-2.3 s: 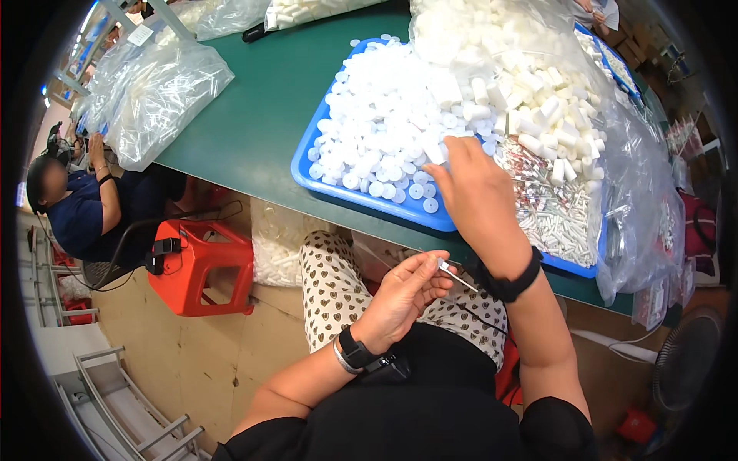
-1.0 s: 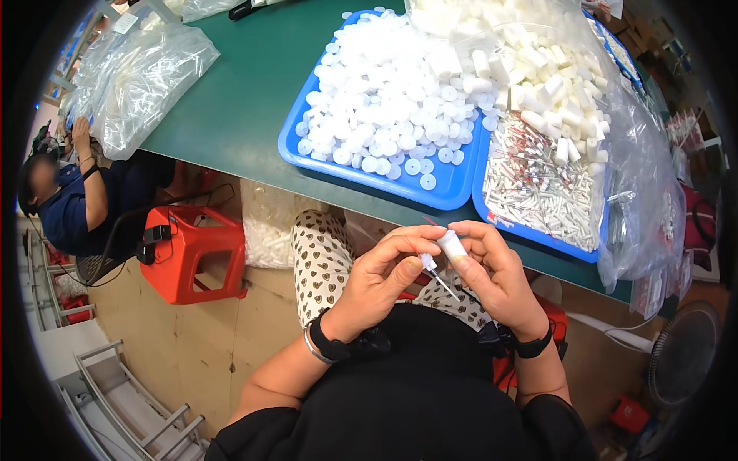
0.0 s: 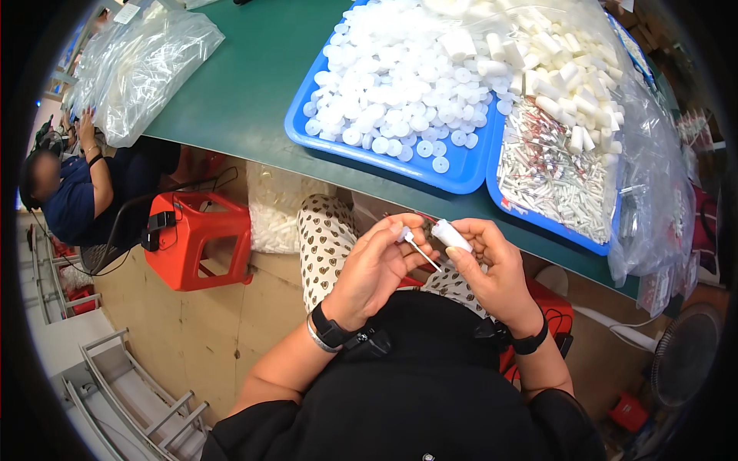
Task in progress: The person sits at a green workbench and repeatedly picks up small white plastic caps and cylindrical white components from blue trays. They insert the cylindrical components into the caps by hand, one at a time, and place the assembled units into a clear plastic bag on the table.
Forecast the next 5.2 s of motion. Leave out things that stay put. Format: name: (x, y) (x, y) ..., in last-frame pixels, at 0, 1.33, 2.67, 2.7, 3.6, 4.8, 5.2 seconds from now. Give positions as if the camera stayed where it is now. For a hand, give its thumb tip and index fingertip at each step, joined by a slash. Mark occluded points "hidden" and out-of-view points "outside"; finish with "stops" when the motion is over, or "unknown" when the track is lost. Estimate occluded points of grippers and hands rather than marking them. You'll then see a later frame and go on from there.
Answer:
wired pin with white cap: (416, 247) (348, 261) (458, 231) (458, 230) (464, 205) (462, 232) (469, 235)
small white sleeve: hidden hidden hidden hidden (497, 223) (464, 235) (471, 238)
white foam cylinder: (577, 139) (577, 139) (577, 139) (577, 139) (577, 139) (576, 134) (537, 197)
left hand: (395, 218)/(420, 222) (340, 229)/(355, 229) (436, 202)/(454, 192) (435, 203)/(452, 193) (433, 186)/(448, 173) (436, 202)/(460, 200) (443, 206)/(469, 202)
right hand: (451, 252)/(455, 230) (411, 270)/(401, 250) (518, 186)/(521, 183) (515, 186)/(519, 184) (506, 229)/(511, 222) (573, 144)/(586, 141) (538, 209)/(546, 191)

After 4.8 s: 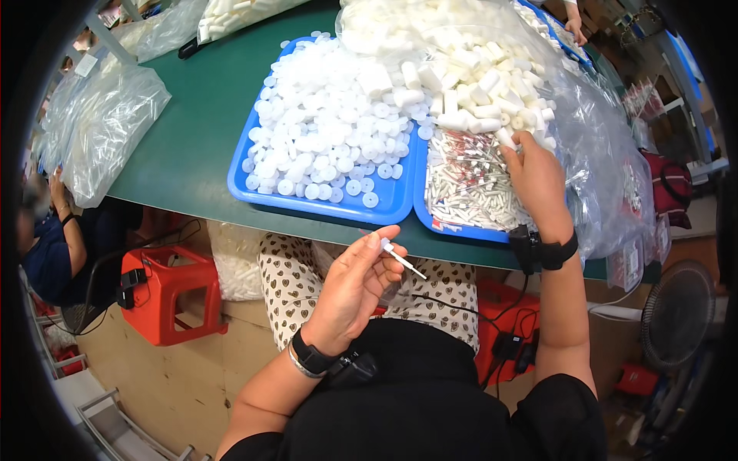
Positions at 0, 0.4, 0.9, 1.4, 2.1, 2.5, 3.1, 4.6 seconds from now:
wired pin with white cap: (400, 258) (403, 261) (418, 262) hidden hidden hidden hidden hidden
small white sleeve: (402, 260) (405, 263) (420, 264) hidden hidden hidden hidden hidden
white foam cylinder: (506, 141) (467, 212) (414, 263) (418, 266) (401, 276) (392, 269) (404, 283) (386, 281)
small metal tube: hidden hidden hidden hidden (569, 162) (421, 271) hidden hidden
left hand: (369, 235)/(395, 229) (372, 239)/(400, 230) (388, 248)/(408, 240) (404, 262)/(409, 237) (399, 267)/(414, 265) (387, 256)/(400, 256) (417, 295)/(419, 258) (359, 264)/(395, 256)
right hand: (504, 151)/(518, 145) (470, 223)/(475, 205) (422, 269)/(434, 261) (429, 264)/(430, 259) (562, 168)/(571, 161) (442, 282)/(434, 262) (415, 291)/(408, 278) (383, 284)/(380, 282)

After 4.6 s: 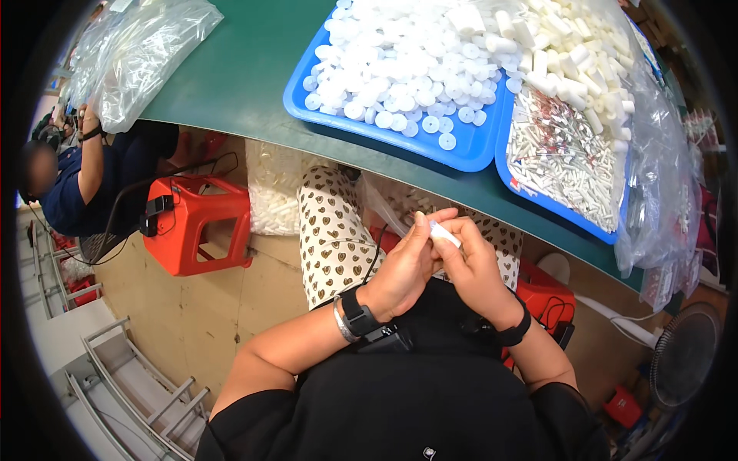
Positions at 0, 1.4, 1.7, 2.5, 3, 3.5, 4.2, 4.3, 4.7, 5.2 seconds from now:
round white plastic cap: hidden hidden hidden hidden (452, 200) (446, 206) (449, 208) (455, 214) (464, 219) (449, 206)
wired pin with white collar: hidden hidden hidden (579, 156) (492, 219) (480, 221) (477, 226) (473, 229) (470, 223) (463, 226)
left hand: (420, 211)/(455, 211) (423, 220)/(444, 233) (433, 202)/(439, 195) (450, 142)/(445, 131) (441, 190)/(462, 191) (431, 196)/(455, 197) (438, 200)/(456, 199) (445, 208)/(463, 206) (455, 218)/(473, 216) (438, 199)/(457, 203)
right hand: (441, 238)/(437, 235) (435, 232)/(440, 216) (497, 222)/(500, 214) (573, 157)/(580, 151) (499, 229)/(506, 220) (492, 231)/(496, 221) (492, 234)/(492, 224) (488, 236)/(488, 228) (472, 233)/(470, 235) (512, 203)/(514, 191)

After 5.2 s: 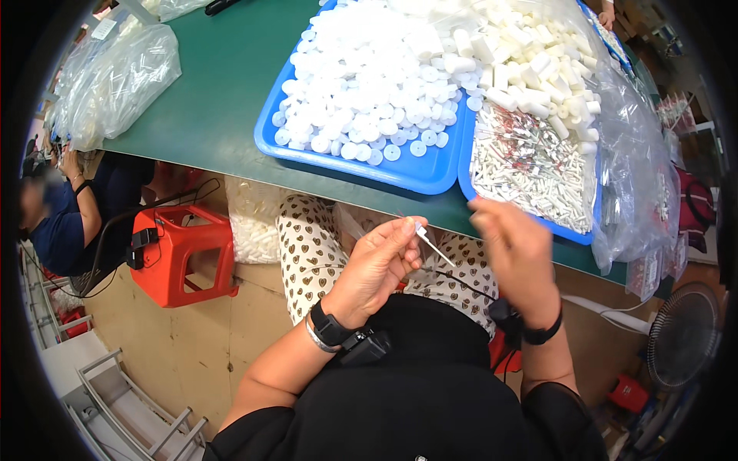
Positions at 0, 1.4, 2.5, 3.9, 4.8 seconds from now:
round white plastic cap: (419, 228) (414, 197) (436, 229) hidden hidden
wired pin with white collar: (434, 245) (441, 208) (452, 244) hidden hidden
small white sleeve: hidden (474, 218) (455, 246) hidden hidden
white foam cylinder: (557, 127) (557, 127) (562, 126) (462, 247) (434, 242)
left hand: (407, 222)/(427, 224) (405, 196)/(420, 185) (425, 227)/(440, 213) (446, 256)/(457, 214) (425, 229)/(441, 236)
right hand: (479, 220)/(480, 208) (476, 224)/(482, 214) (565, 132)/(567, 123) (470, 248)/(471, 239) (548, 223)/(556, 208)

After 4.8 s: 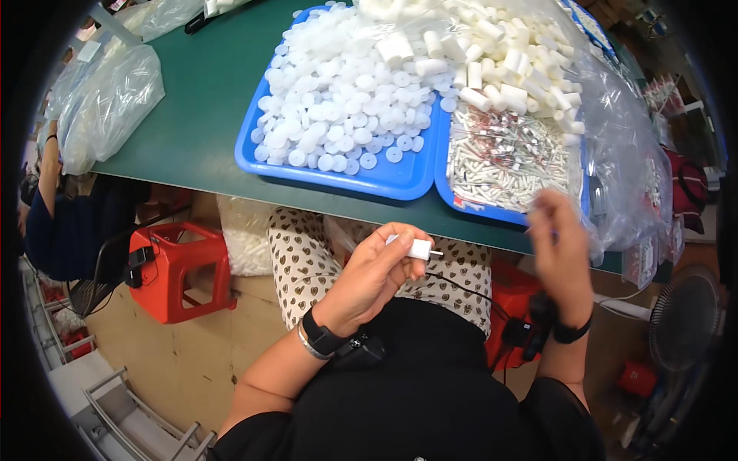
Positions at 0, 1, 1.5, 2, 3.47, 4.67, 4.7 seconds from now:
white foam cylinder: (413, 247) (419, 272) (408, 262) (392, 259) (393, 266) hidden hidden
left hand: (405, 233)/(422, 240) (442, 291)/(449, 239) (397, 244)/(428, 224) (374, 233)/(412, 226) (375, 233)/(415, 235) (395, 172)/(394, 154) (395, 168)/(393, 150)
right hand: (532, 218)/(539, 202) (427, 281)/(420, 261) (416, 269)/(416, 247) (398, 269)/(399, 244) (406, 248)/(390, 274) (511, 195)/(519, 192) (512, 195)/(519, 192)

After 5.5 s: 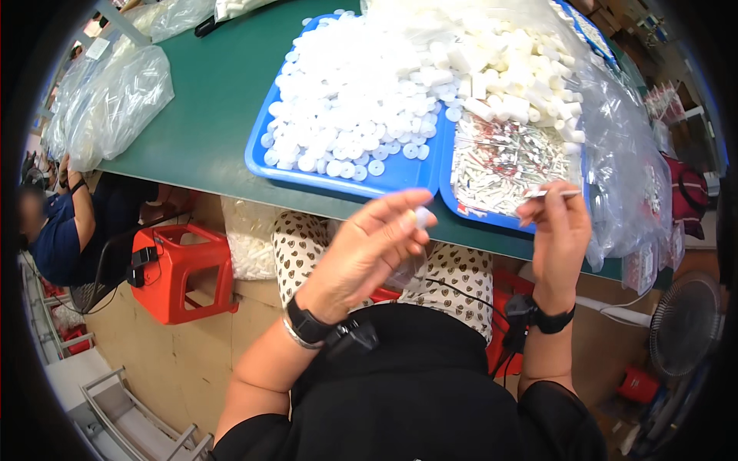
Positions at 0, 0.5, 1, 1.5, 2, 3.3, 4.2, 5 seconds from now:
round white plastic cap: (423, 217) (415, 243) (424, 248) (423, 247) (402, 233) (412, 229) (420, 246) (403, 230)
wired pin with white collar: (549, 194) (463, 232) (447, 252) (429, 251) (418, 245) (432, 236) (435, 262) (420, 250)
small white sleeve: hidden hidden hidden hidden hidden (453, 241) (437, 264) (422, 253)
white foam cylinder: hidden hidden hidden hidden hidden hidden (498, 106) (515, 179)
left hand: (410, 214)/(422, 196) (398, 238)/(420, 228) (409, 243)/(425, 231) (412, 248)/(429, 241) (389, 233)/(406, 228) (407, 233)/(420, 216) (408, 239)/(427, 233) (387, 227)/(416, 217)
right hand: (551, 195)/(540, 191) (470, 230)/(462, 231) (446, 254)/(447, 247) (440, 259)/(439, 252) (478, 220)/(484, 215) (461, 245)/(462, 237) (519, 122)/(518, 112) (510, 192)/(521, 175)

